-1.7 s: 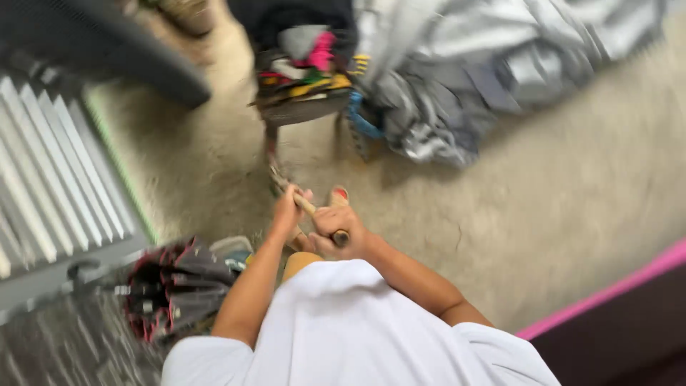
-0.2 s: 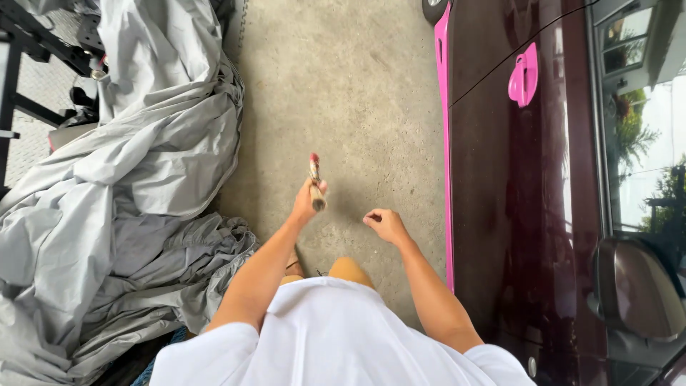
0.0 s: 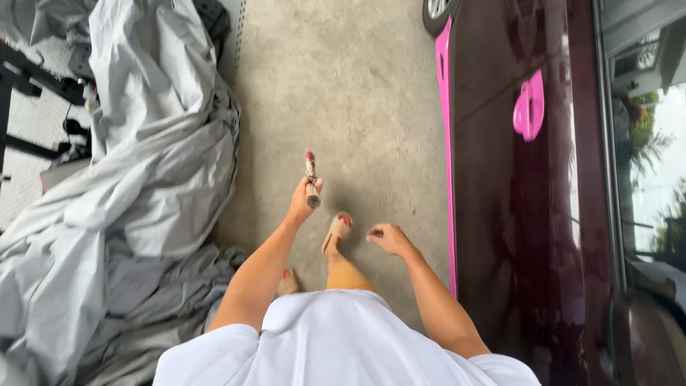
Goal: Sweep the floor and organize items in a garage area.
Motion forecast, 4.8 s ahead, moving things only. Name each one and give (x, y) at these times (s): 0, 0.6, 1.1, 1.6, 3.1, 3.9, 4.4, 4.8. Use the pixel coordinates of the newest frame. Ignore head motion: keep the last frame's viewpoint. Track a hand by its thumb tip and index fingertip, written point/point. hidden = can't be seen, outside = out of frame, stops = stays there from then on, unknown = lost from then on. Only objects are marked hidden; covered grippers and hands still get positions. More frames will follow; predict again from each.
broom with orange handle: (312, 186) (297, 61) outside outside outside outside outside outside
left hand: (323, 179)/(318, 186) (305, 55)/(303, 59) outside outside outside outside outside outside
right hand: (366, 236)/(369, 232) (358, 73)/(358, 74) (358, 43)/(359, 46) outside outside outside outside outside

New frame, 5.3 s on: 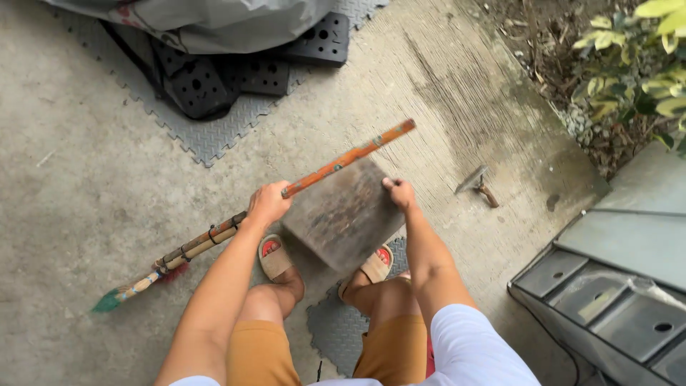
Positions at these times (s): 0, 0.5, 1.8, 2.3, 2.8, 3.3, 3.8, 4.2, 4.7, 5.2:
broom with orange handle: (264, 206) (346, 168) (404, 162) (539, 260) outside outside outside outside outside outside
small wooden stool: (341, 212) (395, 170) (433, 177) (542, 313) outside outside outside outside outside outside
hammer with wooden handle: (482, 189) (482, 189) (517, 256) outside outside outside outside outside outside outside
left hand: (295, 194)/(291, 190) (371, 160)/(364, 158) (437, 179)/(417, 163) (571, 315)/(550, 272) outside outside outside outside outside outside
right hand: (383, 179)/(391, 181) (450, 198)/(440, 199) (499, 258)/(492, 260) outside outside outside outside outside outside outside

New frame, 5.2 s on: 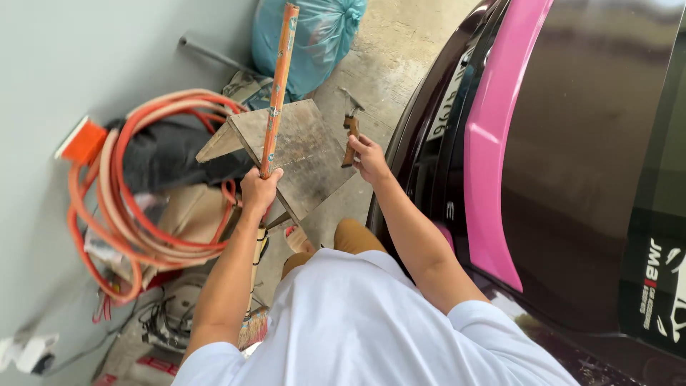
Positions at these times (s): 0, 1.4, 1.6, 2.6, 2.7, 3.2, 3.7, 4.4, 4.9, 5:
broom with orange handle: (264, 184) outside outside outside outside outside outside outside outside outside
small wooden stool: (289, 155) outside outside outside outside outside outside outside outside outside
hammer with wooden handle: (352, 128) outside outside outside outside outside outside outside outside outside
left hand: (281, 170)/(268, 178) outside outside outside outside outside outside outside outside outside
right hand: (351, 135)/(348, 134) outside outside outside outside outside outside outside outside outside

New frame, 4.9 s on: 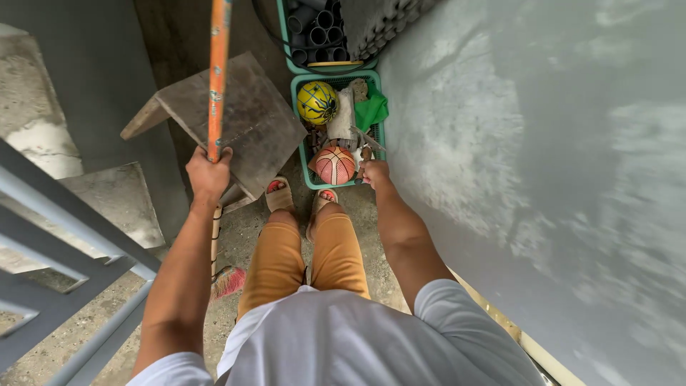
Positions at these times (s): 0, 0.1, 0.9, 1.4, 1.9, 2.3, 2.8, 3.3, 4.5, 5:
broom with orange handle: (213, 169) (215, 169) (199, 204) outside outside outside outside outside outside outside
small wooden stool: (234, 123) (236, 122) (204, 165) (187, 349) outside outside outside outside outside outside
left hand: (229, 148)/(215, 156) (229, 148)/(215, 156) (217, 184)/(203, 185) (180, 367)/(172, 357) outside outside outside outside outside outside
right hand: (359, 162)/(362, 166) (355, 160)/(357, 164) (336, 190)/(338, 183) (316, 186)/(313, 180) outside outside outside outside outside outside

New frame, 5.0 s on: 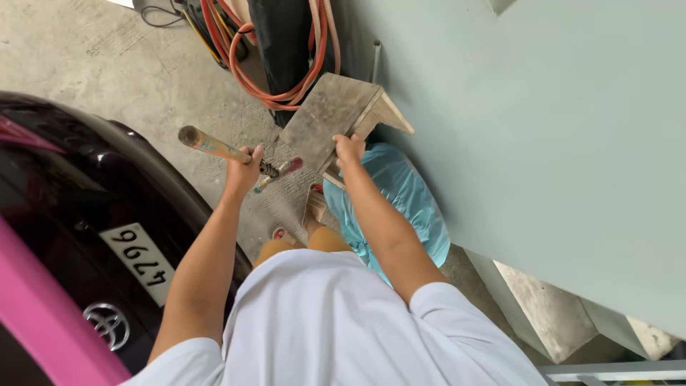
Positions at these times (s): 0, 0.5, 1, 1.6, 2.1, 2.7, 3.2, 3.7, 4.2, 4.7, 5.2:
broom with orange handle: (249, 160) (262, 113) (263, 117) (278, 87) (277, 88) (286, 84) (301, 87) (313, 107) (259, 90) (266, 70) (245, 54)
small wooden stool: (338, 123) (337, 118) (332, 104) (333, 99) (361, 101) stops
gray metal pipe: (376, 64) (376, 64) (376, 64) (376, 64) (382, 79) (389, 97) (397, 103) (401, 89) stops
left hand: (261, 145)/(258, 153) (276, 101)/(272, 115) (281, 107)/(269, 115) (294, 90)/(281, 89) (296, 88)/(282, 85) (301, 84)/(289, 79) (319, 86)/(310, 83) (325, 97)/(319, 104) (271, 77)/(269, 92) (284, 88)/(284, 91) (261, 77)/(261, 76)
right hand: (336, 133)/(344, 135) (328, 117)/(334, 125) (316, 88)/(321, 93) (317, 64)/(320, 70) (374, 49)/(388, 37) (396, 75)/(407, 70) (406, 83)/(418, 77) (407, 77)/(419, 56) (322, 86)/(324, 77) (250, 48)/(262, 26) (224, 8)/(229, 29)

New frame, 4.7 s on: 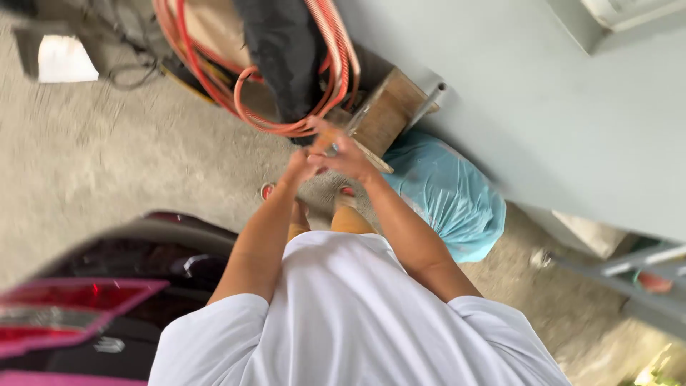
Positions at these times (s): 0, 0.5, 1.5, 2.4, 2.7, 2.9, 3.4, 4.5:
broom with orange handle: (313, 153) (289, 147) (268, 83) (202, 72) (68, 66) outside outside outside
left hand: (325, 153)/(323, 153) (302, 153)/(297, 149) (288, 84)/(280, 90) (217, 69)/(212, 80) (79, 59)/(86, 61) outside outside outside
right hand: (311, 158)/(311, 129) (271, 127)/(280, 143) (347, 150)/(337, 159) (236, 95)/(242, 86) outside outside outside outside

